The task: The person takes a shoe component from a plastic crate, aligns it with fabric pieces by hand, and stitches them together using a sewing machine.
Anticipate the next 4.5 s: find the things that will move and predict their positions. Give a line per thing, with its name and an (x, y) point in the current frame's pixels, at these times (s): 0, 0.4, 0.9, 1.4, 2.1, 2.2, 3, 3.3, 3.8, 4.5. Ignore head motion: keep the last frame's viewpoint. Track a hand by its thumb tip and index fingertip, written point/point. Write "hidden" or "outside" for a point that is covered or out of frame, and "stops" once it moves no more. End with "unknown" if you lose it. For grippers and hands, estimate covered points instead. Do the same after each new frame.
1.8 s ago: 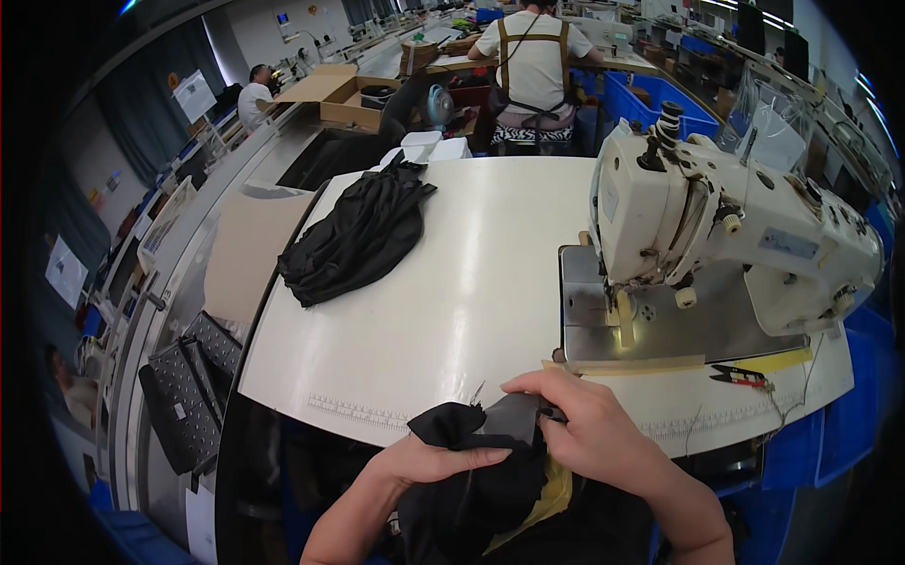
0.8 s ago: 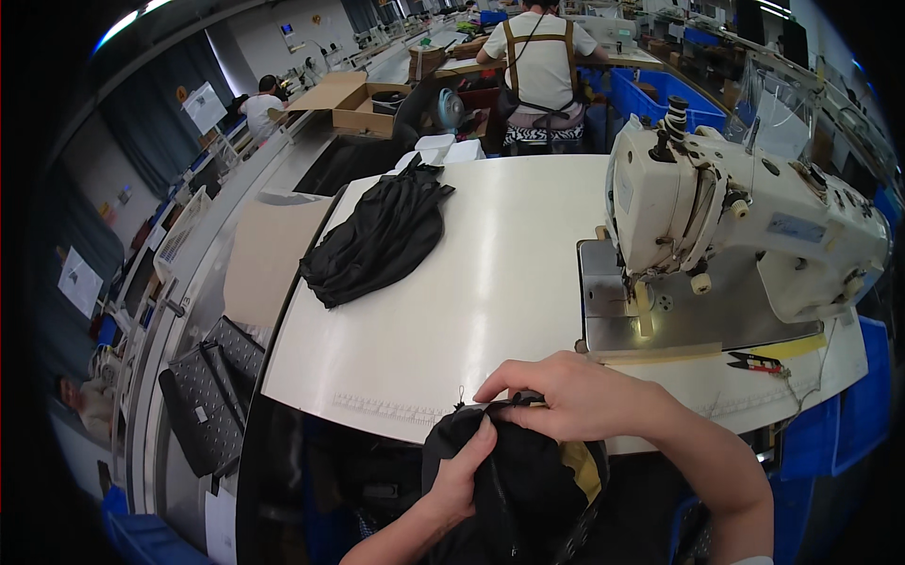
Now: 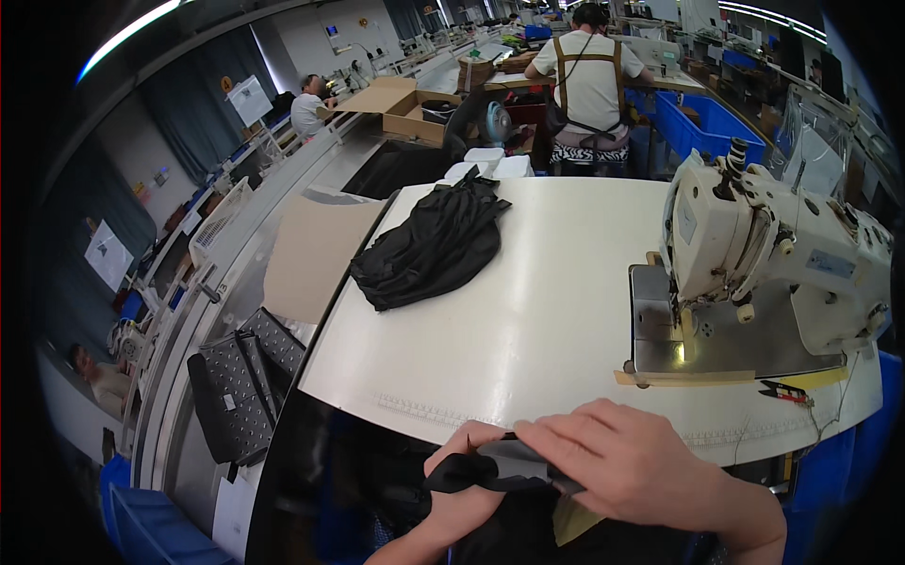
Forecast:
gray eyelet-patterned piece with black lining: (509, 487) (535, 507) (561, 415) (549, 400) (477, 399) (485, 411) (502, 492) (509, 510) (513, 505) (524, 514)
left hand: (525, 463)/(513, 441) (521, 503)/(503, 418) (470, 406)/(469, 385) (499, 427)/(490, 416) (399, 420)/(411, 364) (420, 445)/(440, 380) (491, 521)/(503, 493) outside/(416, 501) (507, 506)/(506, 508) (512, 531)/(508, 525)
right hand: (554, 492)/(535, 434) (580, 456)/(574, 449) (641, 355)/(635, 389) (634, 339)/(622, 357) (579, 503)/(593, 363) (556, 513)/(586, 364) (573, 497)/(552, 488) (572, 508)/(561, 499) (576, 559)/(567, 499) (556, 548)/(555, 474)

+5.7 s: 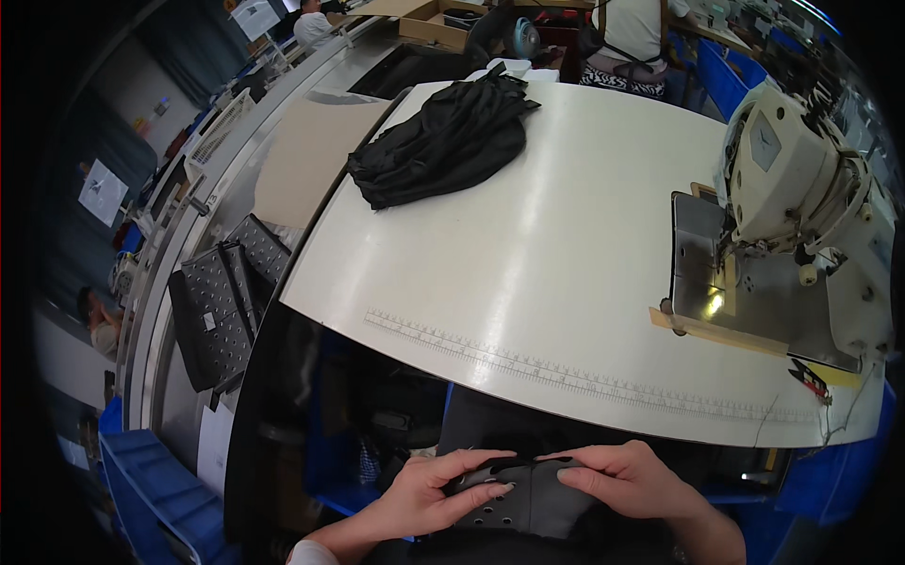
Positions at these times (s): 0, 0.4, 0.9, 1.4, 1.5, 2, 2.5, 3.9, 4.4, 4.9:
left hand: (503, 487)/(505, 460) (482, 475)/(478, 455) (508, 518)/(511, 451) (525, 505)/(534, 479) (523, 505)/(534, 478) (523, 495)/(536, 465) (510, 500)/(525, 467) (497, 483)/(509, 471) (519, 496)/(530, 479) (521, 500)/(531, 480)
right hand: (565, 482)/(548, 461) (571, 476)/(548, 453) (563, 500)/(542, 477) (548, 503)/(554, 492) (546, 502)/(551, 491) (560, 490)/(545, 493) (555, 500)/(538, 498) (556, 490)/(557, 485) (554, 498)/(548, 474) (564, 493)/(564, 482)

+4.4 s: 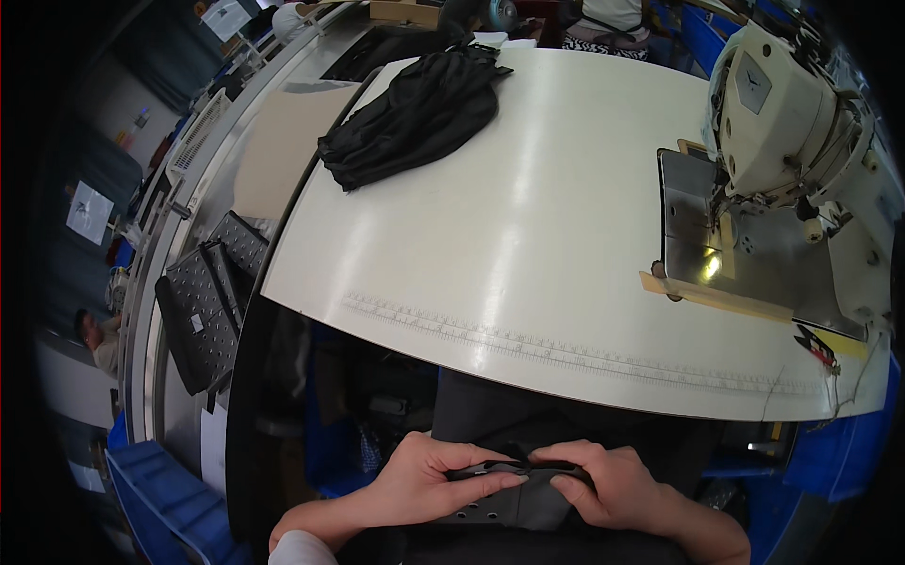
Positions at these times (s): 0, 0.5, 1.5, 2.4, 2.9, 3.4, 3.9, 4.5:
left hand: (509, 483)/(520, 463) (512, 486)/(521, 465) (499, 496)/(521, 469) (499, 494)/(523, 466) (500, 497)/(528, 473) (513, 496)/(532, 471) (513, 503)/(538, 480) (525, 494)/(536, 470)
right hand: (547, 483)/(540, 457) (557, 477)/(555, 466) (558, 490)/(541, 493) (557, 489)/(537, 495) (547, 498)/(541, 458) (551, 503)/(540, 466) (579, 505)/(552, 480) (559, 502)/(553, 480)

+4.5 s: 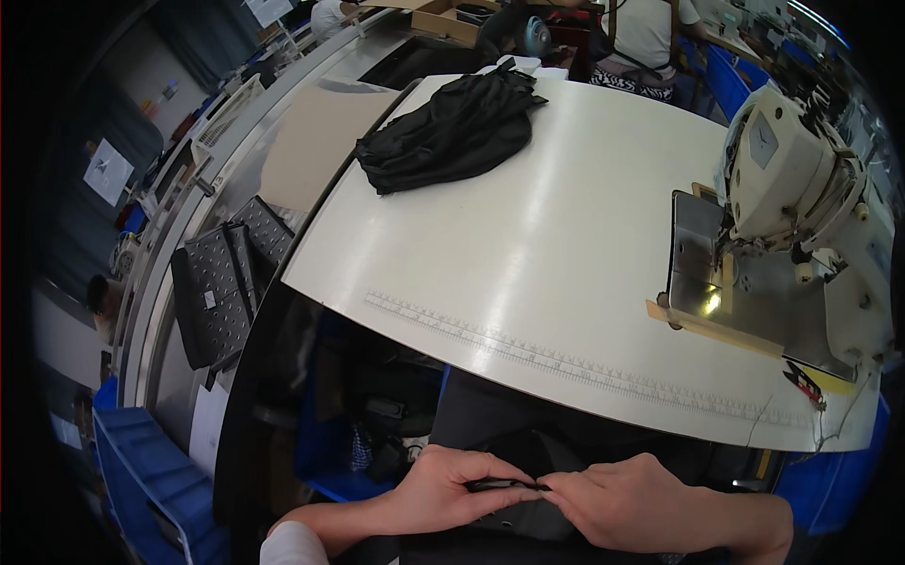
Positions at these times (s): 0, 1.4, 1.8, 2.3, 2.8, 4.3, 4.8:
gray eyelet-patterned piece with black lining: (523, 497) (626, 301) (633, 280) (641, 273) (636, 282) (624, 268) (625, 262)
left hand: (521, 496)/(533, 474) (682, 273)/(689, 264) (686, 247)/(713, 241) (699, 254)/(731, 239) (692, 259)/(703, 249) (679, 297)/(698, 282) (675, 288)/(698, 280)
right hand: (554, 505)/(549, 483) (688, 307)/(672, 332) (699, 298)/(687, 316) (694, 304)/(687, 323) (699, 301)/(689, 323) (698, 300)/(681, 318) (697, 312)/(680, 335)

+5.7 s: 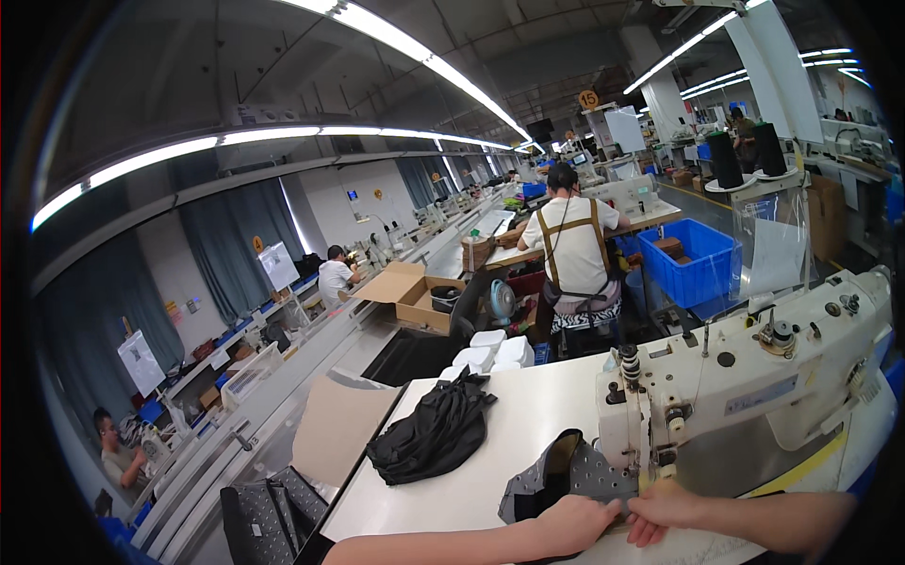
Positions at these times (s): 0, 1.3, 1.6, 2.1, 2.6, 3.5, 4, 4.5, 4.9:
gray eyelet-patterned piece with black lining: (566, 483) (547, 521) (550, 521) (553, 524) (550, 524) (554, 498) (555, 497) (556, 492) (557, 487)
left hand: (603, 522)/(606, 511) (599, 502)/(588, 500) (607, 494)/(597, 494) (605, 499)/(599, 497) (609, 504)/(606, 497) (596, 514)/(618, 491) (596, 509)/(618, 490) (600, 499)/(619, 481) (599, 495)/(618, 479)
right hand: (628, 506)/(628, 523) (648, 503)/(639, 493) (648, 510)/(639, 497) (650, 510)/(643, 497) (646, 516)/(640, 506) (649, 520)/(639, 513) (651, 516)/(641, 511) (654, 510)/(642, 507) (655, 504)/(640, 500)

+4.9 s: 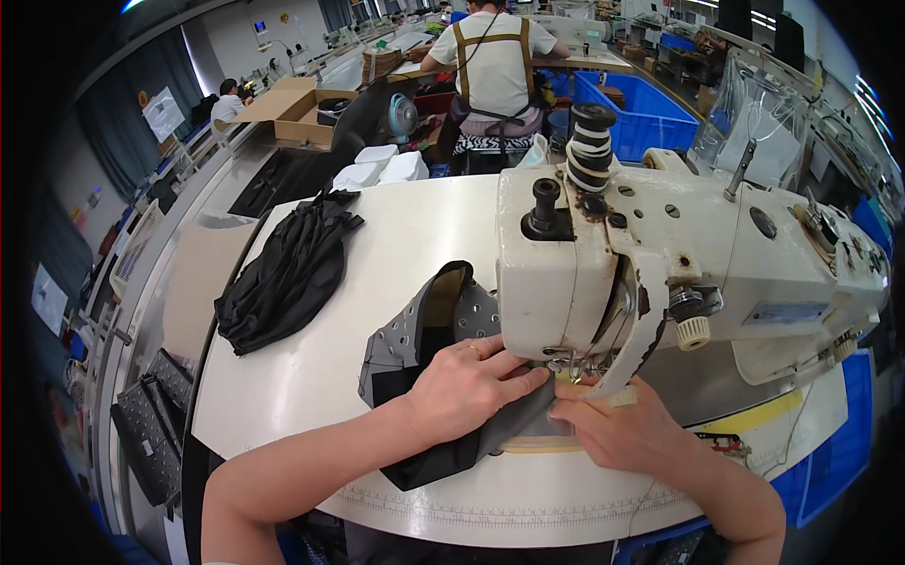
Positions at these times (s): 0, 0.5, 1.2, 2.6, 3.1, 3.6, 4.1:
gray eyelet-patterned piece with black lining: (447, 371) (454, 360) (453, 366) (444, 333) (444, 340) (422, 437) (379, 288)
left hand: (509, 392)/(537, 371) (521, 435)/(537, 399) (500, 438)/(532, 405) (506, 408)/(531, 370) (508, 414)/(532, 375) (494, 422)/(491, 378) (382, 269)/(370, 255)
right hand: (585, 421)/(567, 412) (579, 420)/(569, 412) (581, 418)/(561, 403) (582, 416)/(552, 393) (595, 412)/(561, 396) (579, 444)/(535, 432) (587, 435)/(550, 425)

